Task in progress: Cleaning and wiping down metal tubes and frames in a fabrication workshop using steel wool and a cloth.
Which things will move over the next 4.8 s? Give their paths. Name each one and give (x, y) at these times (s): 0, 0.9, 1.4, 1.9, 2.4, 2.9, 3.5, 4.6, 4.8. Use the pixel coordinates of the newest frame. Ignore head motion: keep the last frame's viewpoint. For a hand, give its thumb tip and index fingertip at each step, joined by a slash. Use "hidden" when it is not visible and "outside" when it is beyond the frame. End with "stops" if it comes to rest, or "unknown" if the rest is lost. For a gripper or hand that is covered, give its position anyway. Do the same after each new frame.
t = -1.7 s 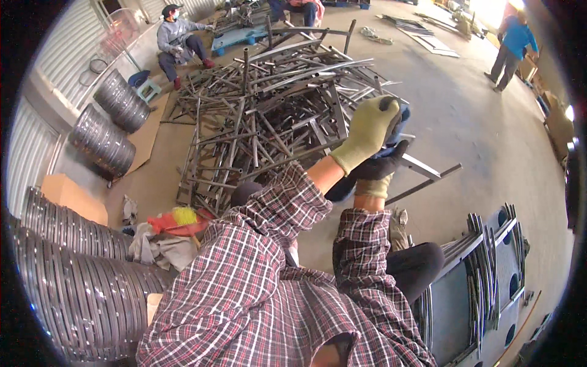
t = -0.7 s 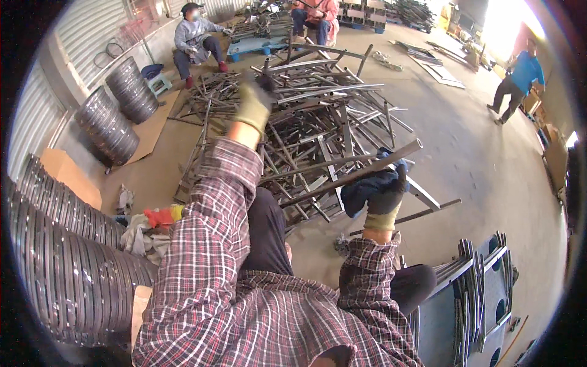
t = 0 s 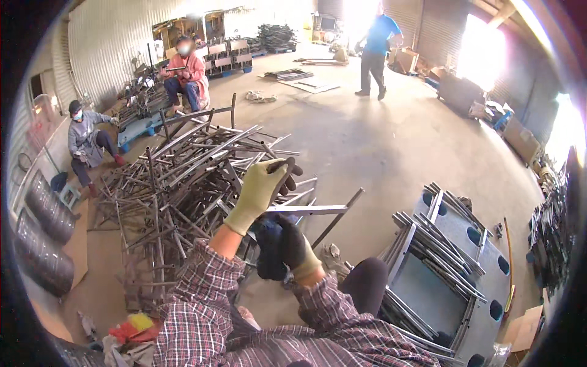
H-shaped metal tube frame: (298, 210) (307, 206) (297, 204) (275, 209) (278, 210) (236, 244) (259, 272) (286, 265) (285, 266)
blue cloth: (270, 248) (282, 223) (257, 229) (324, 209) (335, 213) (305, 199) (291, 213) (335, 201) (335, 236)
left hand: (288, 166)/(297, 174) (274, 152)/(282, 163) (261, 146)/(271, 156) (239, 158)/(245, 161) (226, 159)/(236, 170) (134, 220)/(124, 204) (265, 284)/(265, 269) (295, 276)/(288, 267) (291, 276)/(284, 270)
right hand: (277, 218)/(265, 217) (274, 228)/(274, 200) (255, 224)/(256, 198) (327, 209)/(322, 196) (338, 201)/(335, 199) (304, 200)/(301, 199) (272, 243)/(270, 228) (320, 206)/(322, 192) (319, 233)/(327, 222)

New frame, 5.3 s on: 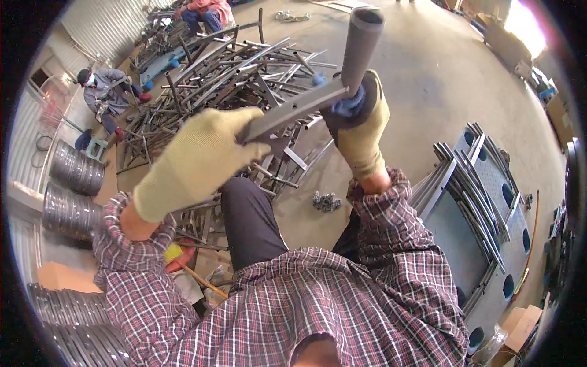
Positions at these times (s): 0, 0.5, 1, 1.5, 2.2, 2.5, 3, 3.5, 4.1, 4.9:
H-shaped metal tube frame: (252, 133) (130, 79) (127, 162) (156, 186) (211, 123) (164, 105) (334, 36) (318, 47) (341, 53) (256, 50)
blue cloth: (344, 103) outside (452, 6) (346, 199) stops
left hand: (265, 150)/(260, 130) (131, 87)/(156, 85) (88, 148)/(113, 130) (97, 141)/(125, 132) (144, 114)/(164, 98) (133, 48)/(144, 36) (325, 43)/(308, 24) (192, 57)/(197, 46) (270, 6)/outside (172, 131)/(199, 122)
right hand: (327, 96)/(343, 79) outside outside (430, 50)/(432, 40) (353, 83)/(334, 86) (298, 96)/(295, 88) (364, 38)/(357, 48) (423, 91)/(404, 90) (409, 96)/(387, 88) outside

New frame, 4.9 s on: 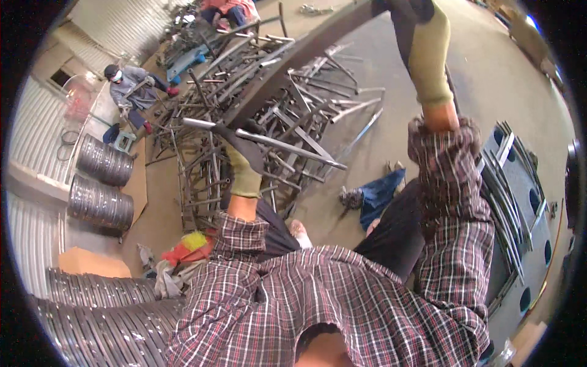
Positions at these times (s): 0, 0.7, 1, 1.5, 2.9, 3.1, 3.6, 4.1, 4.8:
H-shaped metal tube frame: (289, 60) (374, 118) (353, 111) (340, 104) (336, 50) (340, 61) (265, 75) (175, 71) (238, 85)
blue cloth: (379, 195) (379, 195) (379, 195) (379, 195) (379, 195) (379, 195) (379, 195) (379, 195) (363, 139)
left hand: (210, 130)/(235, 121) (331, 120)/(328, 110) (295, 113)/(295, 109) (258, 146)/(268, 139) (221, 45)/(206, 29) (226, 53)/(216, 35) (203, 97)/(207, 83) (158, 139)/(142, 133) (151, 173)/(173, 162)
right hand: outside (434, 118)/(426, 116) (415, 113)/(409, 109) (419, 65)/(415, 56) (440, 103)/(426, 101) (455, 109)/(443, 105) (435, 73)/(439, 59) (357, 210)/(361, 207) (379, 129)/(376, 122)

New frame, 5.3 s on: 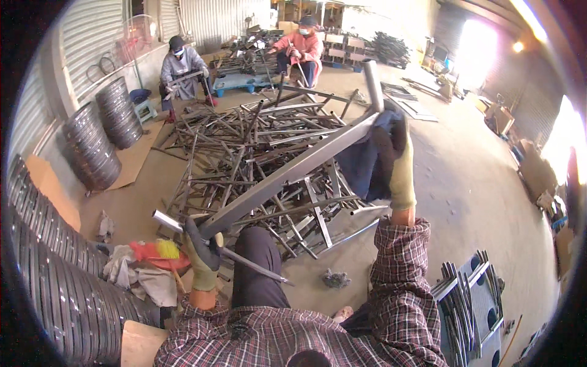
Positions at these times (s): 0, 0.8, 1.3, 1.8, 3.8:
H-shaped metal tube frame: (289, 172) (218, 221) (193, 227) (248, 226) (177, 210)
blue cloth: (369, 161) (286, 174) (439, 157) (224, 169) (328, 265)
left hand: (189, 225)/(202, 217) (221, 237)/(223, 225) (204, 232)/(214, 231) (265, 241)/(264, 233) (199, 221)/(219, 233)
right hand: (379, 129)/(382, 112) (314, 161)/(304, 135) (455, 135)/(454, 129) (231, 180)/(230, 143) (339, 249)/(326, 242)

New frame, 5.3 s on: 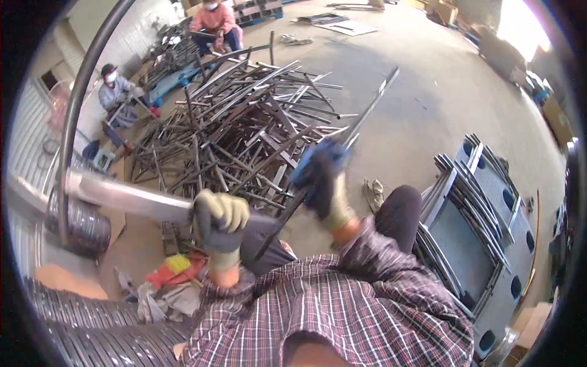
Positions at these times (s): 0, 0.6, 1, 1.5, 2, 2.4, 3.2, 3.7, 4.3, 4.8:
H-shaped metal tube frame: (170, 208) (174, 178) (100, 201) (170, 225) (187, 186) (263, 180) (293, 193) (271, 182) (273, 93) (398, 63)
blue cloth: (316, 170) (283, 229) (302, 215) (307, 172) (478, 156) (454, 66) (376, 188) (285, 230) (317, 224) (367, 200)
left hand: (197, 200)/(217, 218) (139, 163)/(159, 183) (106, 178)/(129, 191) (190, 220)/(218, 230) (210, 199)/(225, 220) (275, 228)/(294, 217) (262, 203)/(271, 223) (249, 193)/(258, 210) (261, 102)/(282, 111) (389, 45)/(386, 59)
right hand: (329, 155)/(330, 154) (287, 212)/(270, 226) (295, 202)/(291, 201) (315, 139)/(310, 147) (509, 141)/(501, 146) (434, 66)/(432, 38) (359, 196)/(365, 185) (298, 250)/(294, 229) (315, 221)/(310, 205) (390, 188)/(380, 170)

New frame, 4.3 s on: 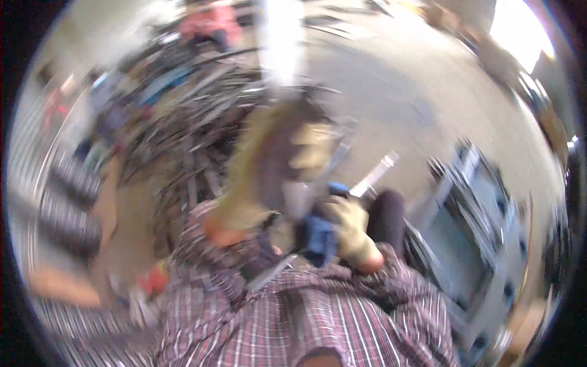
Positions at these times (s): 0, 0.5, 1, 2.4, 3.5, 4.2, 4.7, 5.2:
H-shaped metal tube frame: (286, 101) (400, 78) (400, 81) (519, 268) (471, 296) (476, 292) stops
blue cloth: (321, 234) (365, 211) (352, 224) (471, 313) (442, 343) (402, 290) (411, 295) (407, 290)
left hand: (281, 109)/(303, 121) (406, 65)/(400, 77) (403, 79)/(401, 87) (299, 153)/(311, 155) (317, 166)/(323, 170) (299, 183)/(308, 183) (299, 182)/(308, 183) (291, 185)/(301, 182)
right hand: (319, 231)/(315, 214) (388, 199)/(379, 182) (360, 167)/(358, 157) (503, 312)/(508, 300) (454, 347)/(450, 349) (403, 291)/(407, 282) (416, 297)/(418, 291) (427, 275)/(428, 273)

